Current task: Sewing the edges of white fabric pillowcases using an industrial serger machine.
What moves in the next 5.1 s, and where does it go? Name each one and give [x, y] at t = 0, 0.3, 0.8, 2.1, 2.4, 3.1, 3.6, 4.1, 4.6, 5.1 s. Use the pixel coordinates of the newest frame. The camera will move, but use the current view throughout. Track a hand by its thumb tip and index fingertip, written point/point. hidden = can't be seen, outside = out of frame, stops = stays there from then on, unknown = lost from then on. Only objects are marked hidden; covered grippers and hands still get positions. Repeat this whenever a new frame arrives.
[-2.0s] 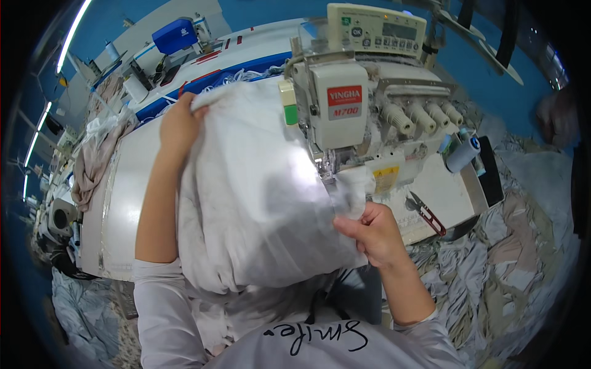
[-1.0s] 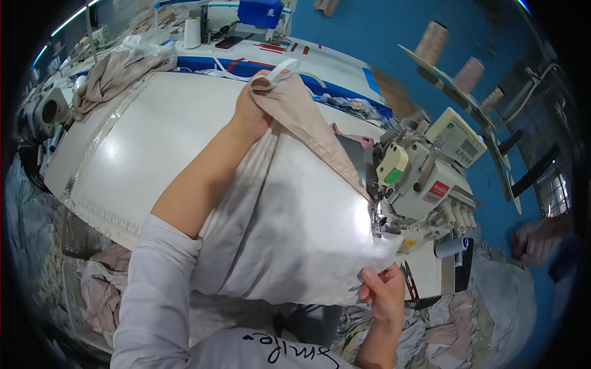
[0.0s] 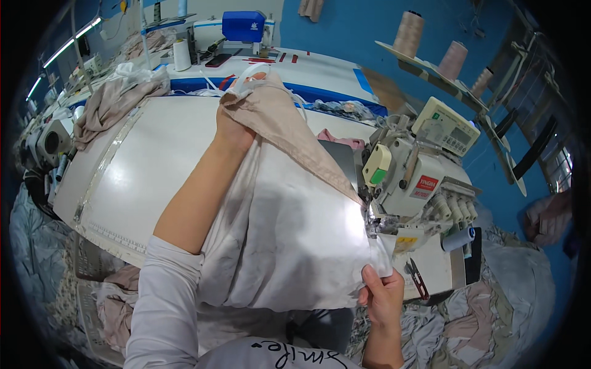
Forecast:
white and beige fabric pillowcase: [286, 208] [285, 210] [283, 211] [297, 223] [289, 234] [304, 242] [307, 237] [303, 228] [296, 208] [283, 219]
left hand: [238, 80]/[257, 75] [268, 81]/[267, 84] [263, 92]/[261, 93] [267, 268]/[273, 219] [245, 278]/[243, 275] [240, 220]/[237, 222] [252, 171]/[248, 175] [272, 95]/[263, 97] [287, 35]/[276, 35] [218, 101]/[213, 106]
right hand: [367, 268]/[363, 268] [370, 267]/[365, 266] [375, 268]/[370, 264] [361, 269]/[358, 269] [360, 266]/[356, 269] [358, 268]/[355, 274] [359, 268]/[355, 273] [362, 270]/[356, 270] [356, 272]/[363, 281] [360, 271]/[361, 272]

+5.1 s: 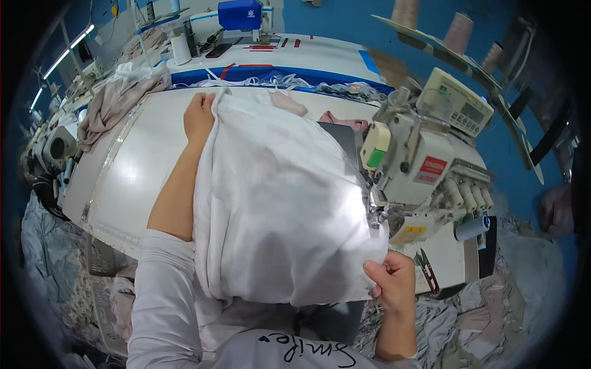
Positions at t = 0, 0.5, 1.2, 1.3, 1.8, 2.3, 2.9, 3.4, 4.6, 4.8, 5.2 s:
white and beige fabric pillowcase: [282, 208] [282, 210] [291, 244] [294, 242] [291, 234] [284, 199] [290, 237] [283, 231] [288, 220] [286, 232] [294, 223]
left hand: [213, 90]/[210, 95] [242, 129]/[232, 111] [185, 245]/[175, 244] [182, 229]/[171, 226] [185, 109]/[186, 121] outside [214, 153]/[211, 150] [242, 221]/[237, 212] [259, 229]/[256, 203] [238, 168]/[229, 168] [250, 64]/[242, 64]

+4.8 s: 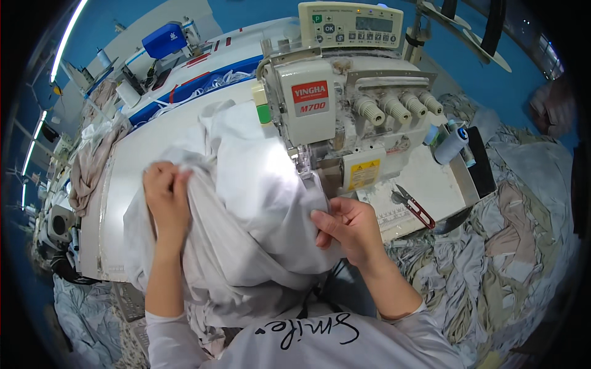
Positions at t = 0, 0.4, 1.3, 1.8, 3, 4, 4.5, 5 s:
white and beige fabric pillowcase: [235, 212] [235, 201] [201, 158] [195, 161] [210, 181] [205, 169] [202, 159] [174, 180]
left hand: [185, 174]/[178, 177] [159, 90]/[156, 92] outside [79, 31]/[71, 38] [245, 184]/[247, 133] [281, 227]/[293, 218] [270, 201]/[289, 182] [255, 152]/[257, 143]
right hand: [314, 215]/[316, 219] [314, 215]/[318, 217] [315, 218]/[318, 223] [313, 219]/[316, 225] [317, 216]/[319, 220] [326, 216]/[317, 206] [314, 228]/[308, 216] [243, 306]/[241, 294]

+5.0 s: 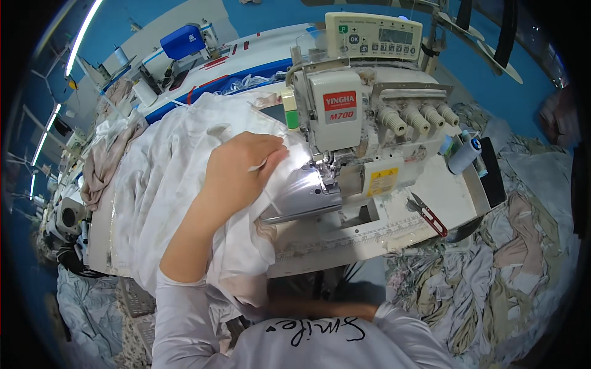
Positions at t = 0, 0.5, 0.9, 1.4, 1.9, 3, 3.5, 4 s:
white and beige fabric pillowcase: [194, 180] [264, 228] [233, 233] [204, 198] [212, 201] [259, 255] [245, 233] [262, 239]
left hand: [279, 156]/[281, 148] [270, 160]/[274, 153] [258, 190]/[270, 179] [262, 217]/[279, 198] [268, 236]/[294, 211] [285, 221]/[302, 210] [296, 228]/[309, 202] [289, 204]/[310, 181]
right hand: [254, 308]/[252, 295] [498, 244]/[484, 219] [355, 286]/[367, 269] [315, 295]/[318, 281] [331, 293]/[341, 287] [360, 270]/[361, 258] [339, 227]/[348, 196] [337, 232]/[339, 228]

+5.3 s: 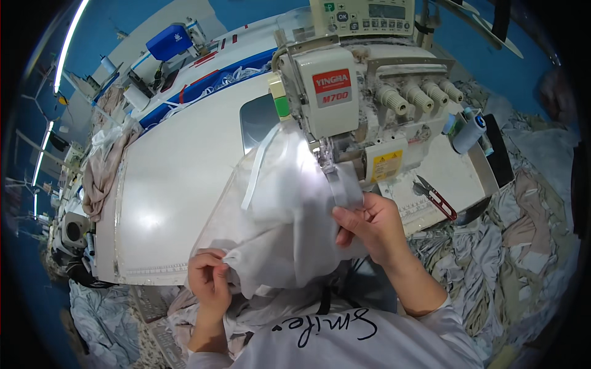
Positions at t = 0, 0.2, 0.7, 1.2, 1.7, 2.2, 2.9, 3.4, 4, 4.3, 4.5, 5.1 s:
white and beige fabric pillowcase: [277, 221] [281, 221] [261, 213] [245, 197] [244, 193] [267, 200] [246, 194] [257, 203] [262, 215] [259, 200] [259, 191] [255, 216]
left hand: [224, 263]/[219, 262] [202, 253]/[195, 254] [155, 212]/[148, 225] [109, 147]/[106, 146] [136, 113]/[135, 114] [253, 127]/[253, 105] [159, 104]/[156, 124] [238, 237]/[221, 198] [182, 186]/[181, 192] [166, 124]/[166, 135] [164, 63]/[160, 75] [200, 87]/[194, 89]
right hand: [337, 211]/[335, 212] [337, 210]/[335, 209] [337, 211]/[336, 211] [336, 213]/[336, 212] [339, 213]/[338, 212] [349, 208]/[346, 207] [346, 212]/[346, 212] [343, 210]/[344, 212] [340, 210]/[339, 210] [340, 210]/[339, 210] [339, 211]/[337, 210] [302, 309]/[298, 299]

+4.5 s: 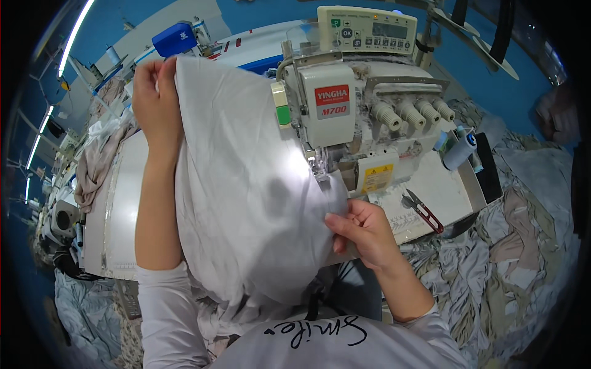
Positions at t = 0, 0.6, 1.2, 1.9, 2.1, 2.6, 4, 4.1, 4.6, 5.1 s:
white and beige fabric pillowcase: [254, 194] [247, 219] [194, 299] [160, 332] [193, 309] [150, 293] [158, 356] [175, 345] [265, 241] [263, 226]
left hand: [173, 61]/[167, 72] [203, 88]/[196, 89] [210, 357]/[189, 354] outside [134, 363]/[126, 359] unknown
right hand: [329, 219]/[327, 217] [289, 312]/[285, 302] [169, 308]/[176, 322] [226, 80]/[220, 87] [229, 114]/[231, 122] [259, 87]/[261, 98] [200, 127]/[219, 162] [215, 146]/[237, 178] [332, 300]/[344, 279] [306, 281]/[305, 272]

